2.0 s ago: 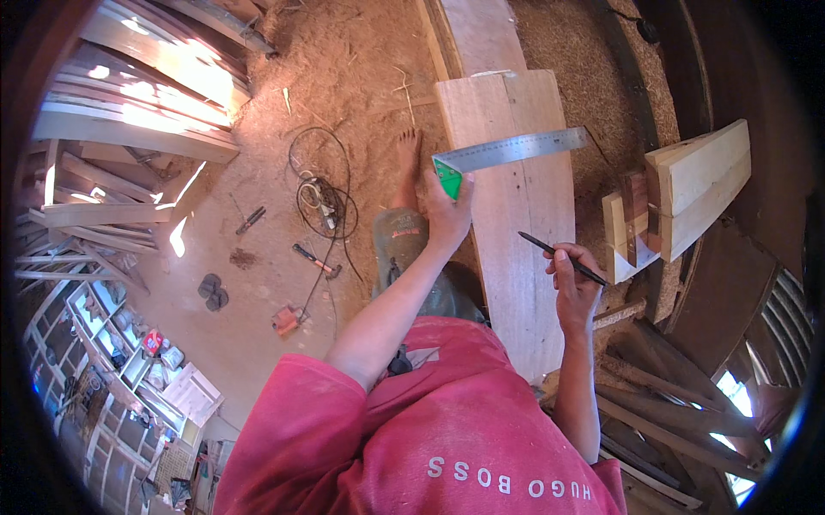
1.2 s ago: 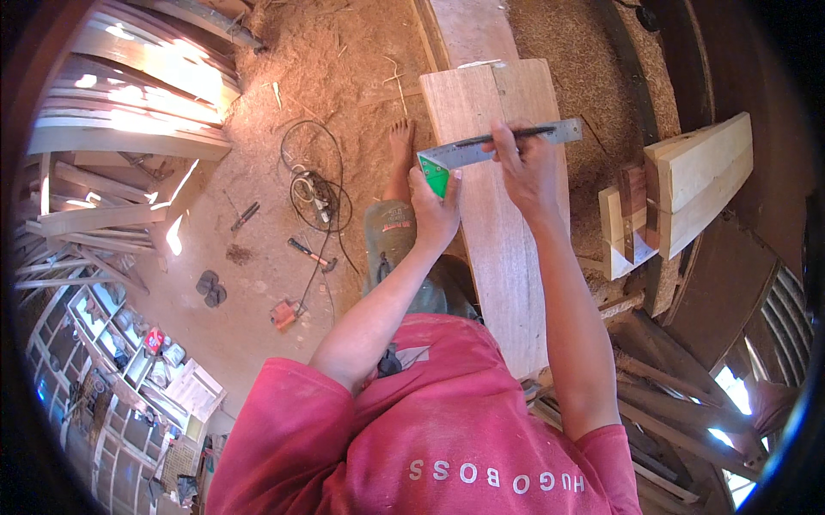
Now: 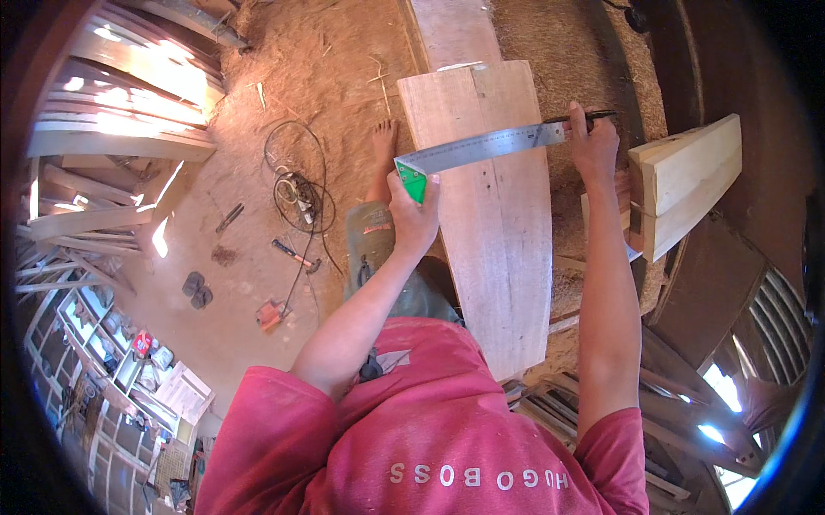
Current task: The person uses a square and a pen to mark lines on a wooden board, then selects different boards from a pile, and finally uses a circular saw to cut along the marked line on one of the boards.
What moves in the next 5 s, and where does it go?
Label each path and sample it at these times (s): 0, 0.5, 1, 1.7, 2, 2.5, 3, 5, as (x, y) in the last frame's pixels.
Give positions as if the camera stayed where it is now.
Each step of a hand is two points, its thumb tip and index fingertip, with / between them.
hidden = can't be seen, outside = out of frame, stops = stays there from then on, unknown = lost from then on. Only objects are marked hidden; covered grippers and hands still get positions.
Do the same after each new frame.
steel try square with green handle: (467, 149) (451, 154) (467, 149) (469, 147) (463, 133) (462, 130) (460, 131) (466, 129)
black pen: (580, 117) (470, 133) (500, 123) (587, 123) (583, 124) (568, 131) (485, 113) (579, 97)
left hand: (435, 176)/(414, 175) (436, 177)/(413, 175) (436, 179)/(414, 172) (436, 172)/(415, 171) (432, 159)/(410, 158) (432, 157)/(407, 158) (430, 157)/(409, 151) (432, 160)/(410, 158)
right hand: (569, 106)/(570, 122) (463, 131)/(472, 130) (488, 117)/(495, 131) (580, 111)/(578, 124) (578, 112)/(572, 126) (560, 120)/(558, 129) (475, 103)/(478, 116) (568, 86)/(571, 102)

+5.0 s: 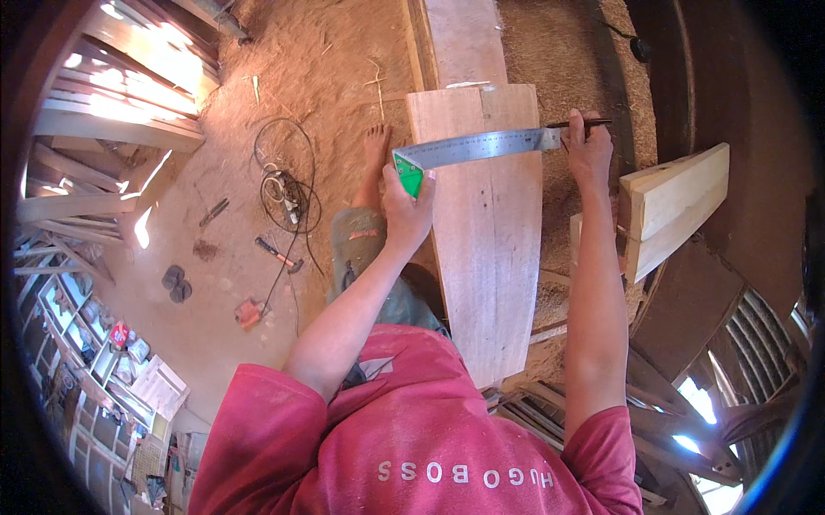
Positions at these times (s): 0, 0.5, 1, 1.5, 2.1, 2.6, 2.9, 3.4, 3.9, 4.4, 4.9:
steel try square with green handle: (467, 147) (474, 146) (307, 90) (373, 146) (349, 126) (550, 80) (543, 73) (491, 9) (520, 7) (581, 185) (469, 377)
black pen: (579, 124) (393, 157) (535, 342) (454, 383) (460, 428) (542, 396) (539, 396) (532, 401) (518, 394) (516, 366) (430, 423)
wide pale wooden board: (483, 232) (483, 232) (476, 228) (468, 245) (457, 309) (524, 290) (520, 286) (518, 276) (495, 276) (484, 283) (482, 301)
left hand: (430, 175)/(408, 171) (428, 173)/(408, 164) (346, 123)/(316, 117) (401, 134)/(399, 135) (396, 150)/(385, 123) (583, 139)/(553, 118) (588, 130)/(559, 115) (546, 58)/(522, 38) (546, 88)/(528, 41) (583, 216)/(598, 174) (461, 383)/(468, 371)
right hand: (569, 113)/(570, 128) (386, 152)/(396, 150) (541, 334)/(534, 330) (455, 374)/(448, 374) (468, 421)/(462, 413) (550, 391)/(532, 388) (548, 391)/(528, 389) (543, 394)/(525, 387) (524, 382)/(510, 389) (512, 361)/(511, 365) (440, 414)/(438, 409)

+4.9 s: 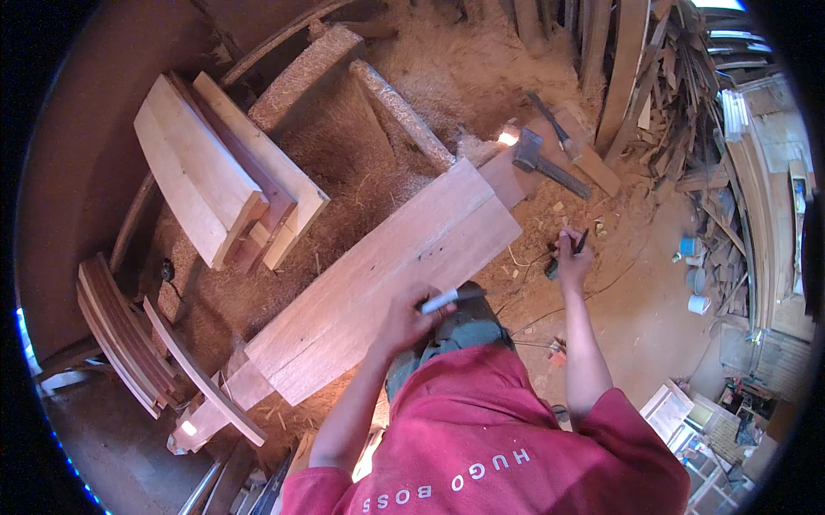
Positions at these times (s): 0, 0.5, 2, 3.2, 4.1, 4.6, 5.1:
steel try square with green handle: (445, 299) (402, 178) (471, 231) (472, 229) stops
black pen: (580, 242) (512, 226) (502, 199) (486, 193) (484, 191) (483, 190) (505, 218)
left hand: (451, 311)/(438, 303) (440, 243)/(429, 213) (491, 299)/(495, 251) (491, 298)/(492, 257) (489, 302)/(496, 253) stops
right hand: (563, 234)/(561, 232) (495, 225)/(487, 228) (504, 189)/(490, 194) (474, 193)/(470, 184) (472, 192)/(470, 183) (470, 191)/(468, 182) (494, 218)/(489, 209)

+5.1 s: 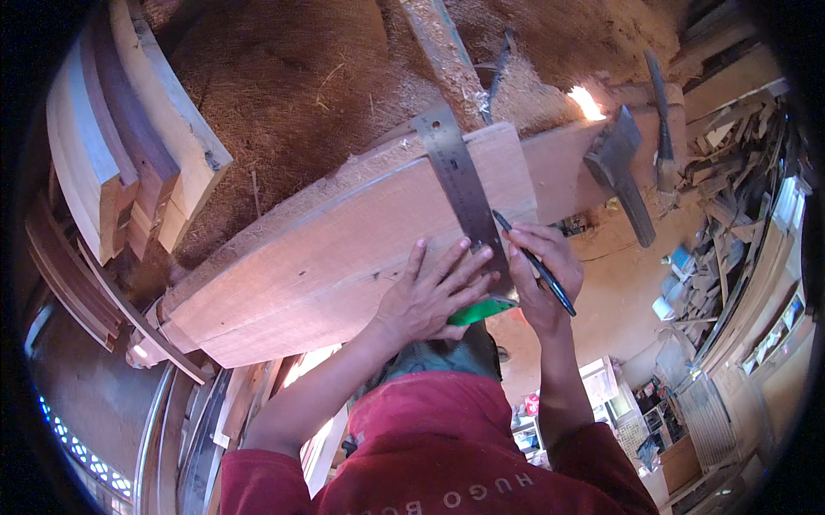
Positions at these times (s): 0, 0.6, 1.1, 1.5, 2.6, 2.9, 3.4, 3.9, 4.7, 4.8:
steel try square with green handle: (470, 206) (471, 204) (471, 203) (385, 277) (238, 408) (265, 434) (267, 381) (183, 340) (271, 306) (267, 306)
black pen: (535, 263) (547, 320) (533, 204) (526, 217) (320, 270) (308, 254) (268, 295) (237, 409) (197, 285) (200, 281)
right hand: (517, 250)/(517, 234) (531, 310)/(531, 298) (508, 217)/(509, 209) (502, 203)/(500, 190) (309, 281)/(301, 274) (297, 270)/(292, 261) (272, 307)/(274, 298) (240, 402)/(223, 404) (198, 298)/(202, 285) (201, 294)/(206, 283)

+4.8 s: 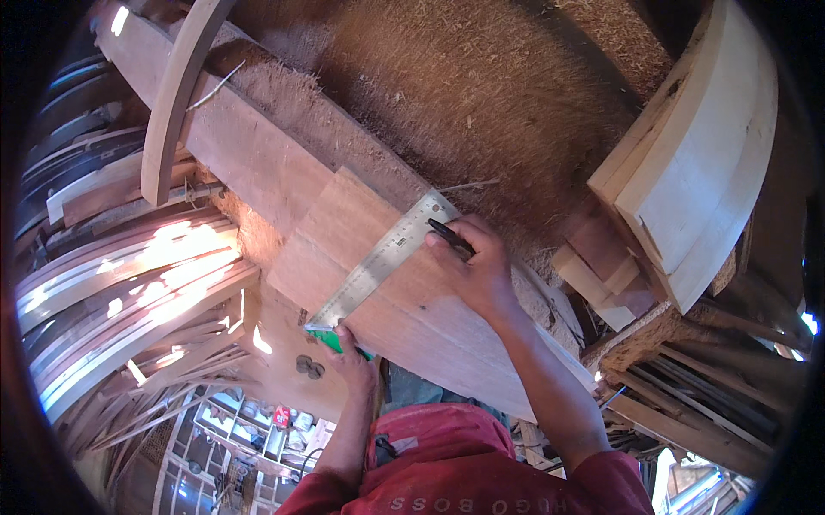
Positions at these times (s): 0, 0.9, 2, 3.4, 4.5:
steel try square with green handle: (375, 268) (378, 275) (412, 256) (435, 231) (419, 247)
black pen: (450, 236) (456, 241) (342, 322) (332, 324) (333, 319)
left hand: (338, 329)/(333, 320) (347, 334)/(344, 325) (364, 329)/(351, 320) (360, 326)/(346, 316) (367, 326)/(345, 317)
right hand: (431, 243)/(442, 238) (436, 248)/(448, 244) (331, 334)/(336, 321) (354, 314)/(349, 301) (325, 327)/(330, 315)

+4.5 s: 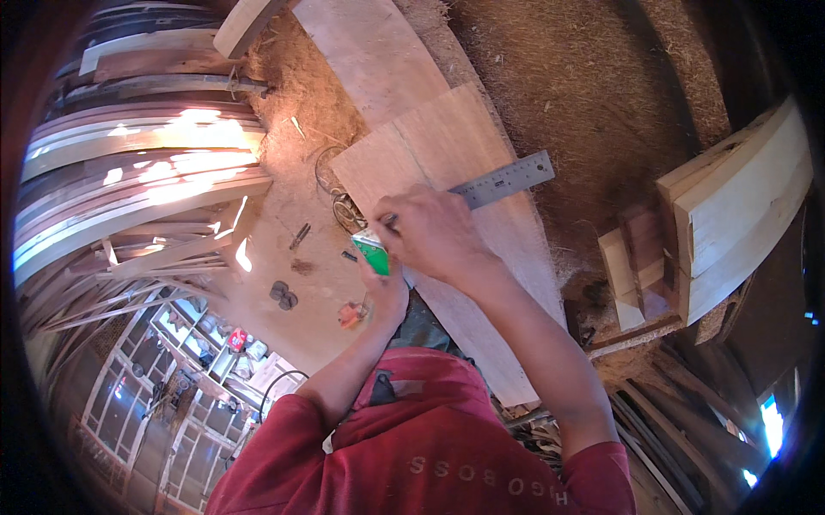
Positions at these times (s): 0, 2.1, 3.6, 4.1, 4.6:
steel try square with green handle: (470, 194) (446, 400) (412, 384) (401, 370) (417, 374)
black pen: (391, 221) (429, 415) (400, 389) (388, 375) (405, 379)
wide pale wooden board: (474, 238) (500, 264) (520, 306) (520, 300) (565, 314)
left hand: (394, 253)/(371, 239) (542, 309)/(561, 279) (482, 353)/(501, 368) (471, 339)/(497, 363) (536, 374)/(573, 382)
right hand: (380, 226)/(387, 218) (422, 404)/(418, 402) (398, 380)/(394, 380) (386, 369)/(385, 365) (403, 370)/(398, 369)

